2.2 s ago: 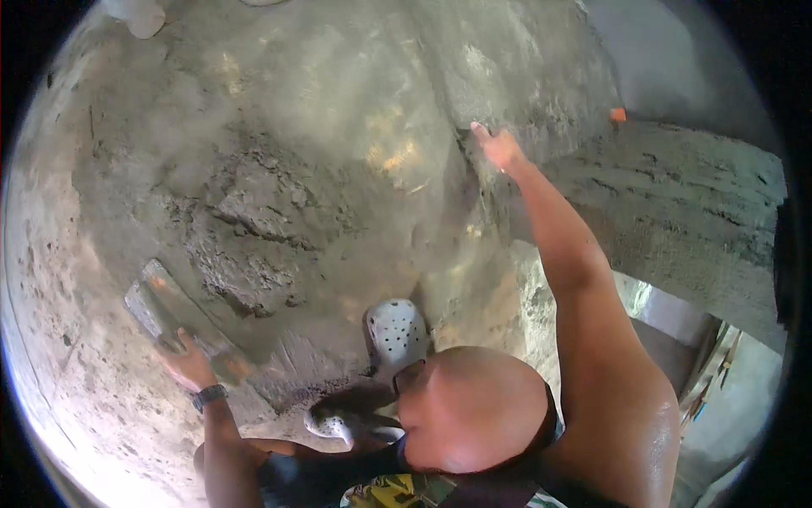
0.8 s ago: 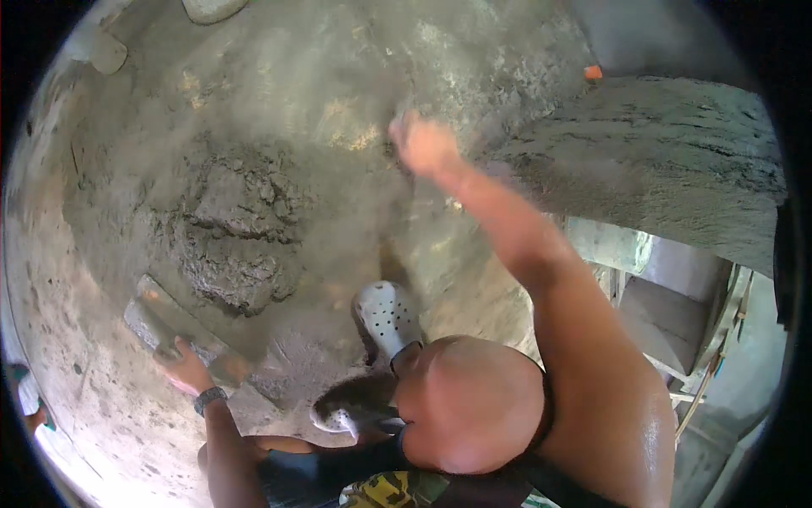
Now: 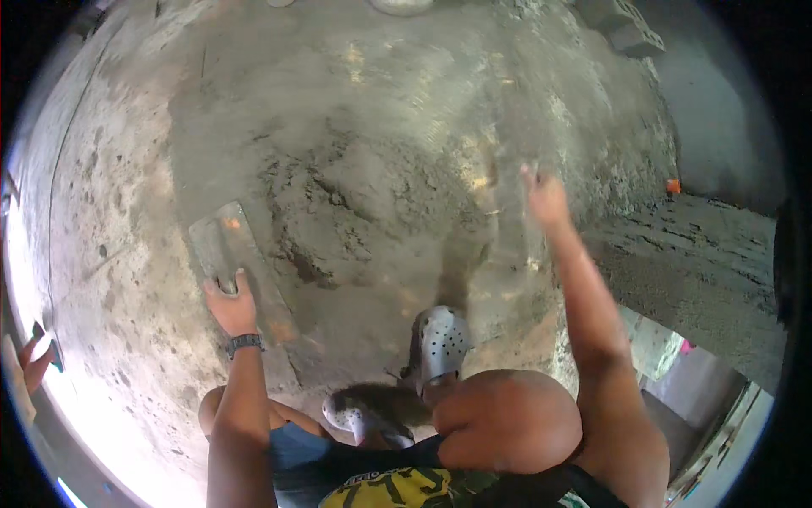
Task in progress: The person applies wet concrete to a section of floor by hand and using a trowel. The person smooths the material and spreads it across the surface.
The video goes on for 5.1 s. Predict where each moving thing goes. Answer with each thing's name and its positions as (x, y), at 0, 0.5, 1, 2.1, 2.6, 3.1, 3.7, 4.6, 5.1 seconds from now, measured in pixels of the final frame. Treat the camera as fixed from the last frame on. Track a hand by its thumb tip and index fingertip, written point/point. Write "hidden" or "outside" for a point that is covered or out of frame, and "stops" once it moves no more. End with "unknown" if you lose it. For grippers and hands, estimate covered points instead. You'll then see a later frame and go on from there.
pointed trowel with yellow-tipped handle: (523, 149) (421, 72) (492, 37) (402, 11) (369, 126) (307, 40) (230, 55) (205, 94) (262, 170)
right hand: (528, 166)/(537, 183) (434, 90)/(454, 91) (500, 53)/(507, 74) (403, 31)/(430, 29) (377, 132)/(409, 122) (316, 50)/(346, 51) (247, 47)/(278, 39) (219, 82)/(251, 70) (281, 164)/(317, 147)

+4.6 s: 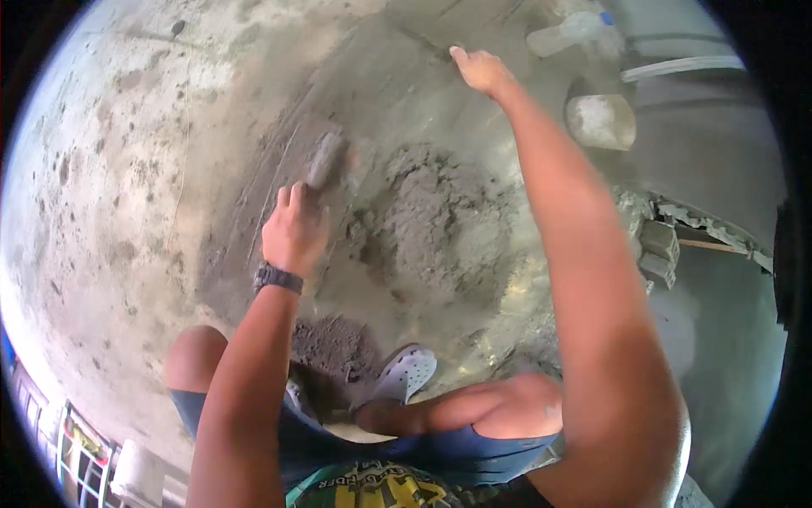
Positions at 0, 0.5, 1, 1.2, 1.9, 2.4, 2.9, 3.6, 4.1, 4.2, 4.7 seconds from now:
rectangular plastering float: (317, 182) (307, 195) (248, 240) (246, 231) (157, 238) (163, 233) (170, 231) (164, 230) (176, 230) (174, 228) (162, 233)
pointed trowel with yellow-tipped handle: (425, 34) (413, 148) (490, 212) (405, 216) (257, 315) (367, 272) (329, 180) (297, 149) (314, 108) (353, 92) (301, 237)
left hand: (319, 211)/(302, 189) (306, 212)/(292, 194) (243, 233)/(222, 226) (244, 232)/(223, 228) (161, 244)/(142, 234) (164, 245)/(147, 239) (172, 243)/(152, 233) (165, 248)/(147, 239) (170, 247)/(151, 238) (171, 245)/(151, 236) (163, 246)/(142, 237)
right hand: (453, 47)/(467, 64) (441, 167)/(460, 177) (474, 259)/(484, 268) (391, 264)/(409, 276) (269, 339)/(286, 345) (370, 283)/(356, 306) (342, 193)/(332, 216) (296, 172)/(290, 201) (317, 128)/(299, 154) (345, 117)/(326, 141) (317, 258)/(312, 280)

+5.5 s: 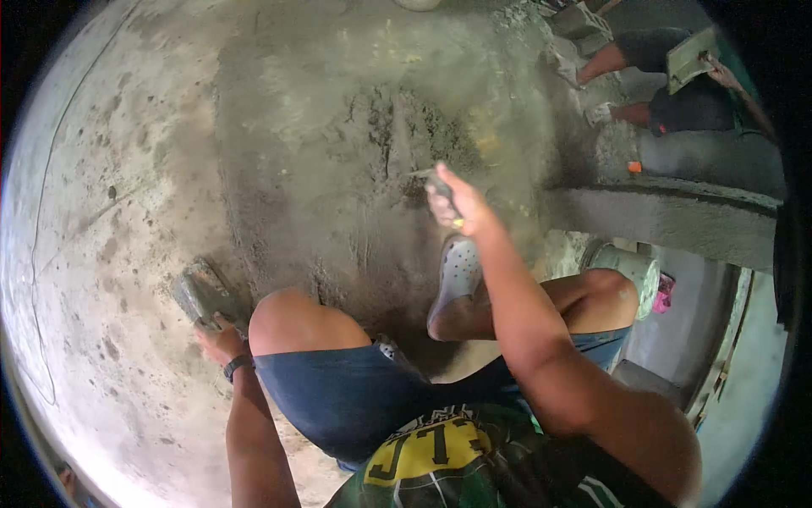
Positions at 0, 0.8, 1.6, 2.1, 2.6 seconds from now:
rectangular plastering float: (211, 302) (208, 305) (227, 307) (227, 322) (227, 322)
pointed trowel with yellow-tipped handle: (416, 165) (434, 137) (429, 205) (506, 191) (624, 433)
left hand: (220, 311)/(200, 319) (220, 314)/(203, 319) (225, 311)/(207, 320) (394, 489)/(371, 485) outside
right hand: (447, 163)/(443, 189) (442, 165)/(458, 167) (408, 215)/(424, 210) (488, 185)/(501, 191) (615, 452)/(620, 425)

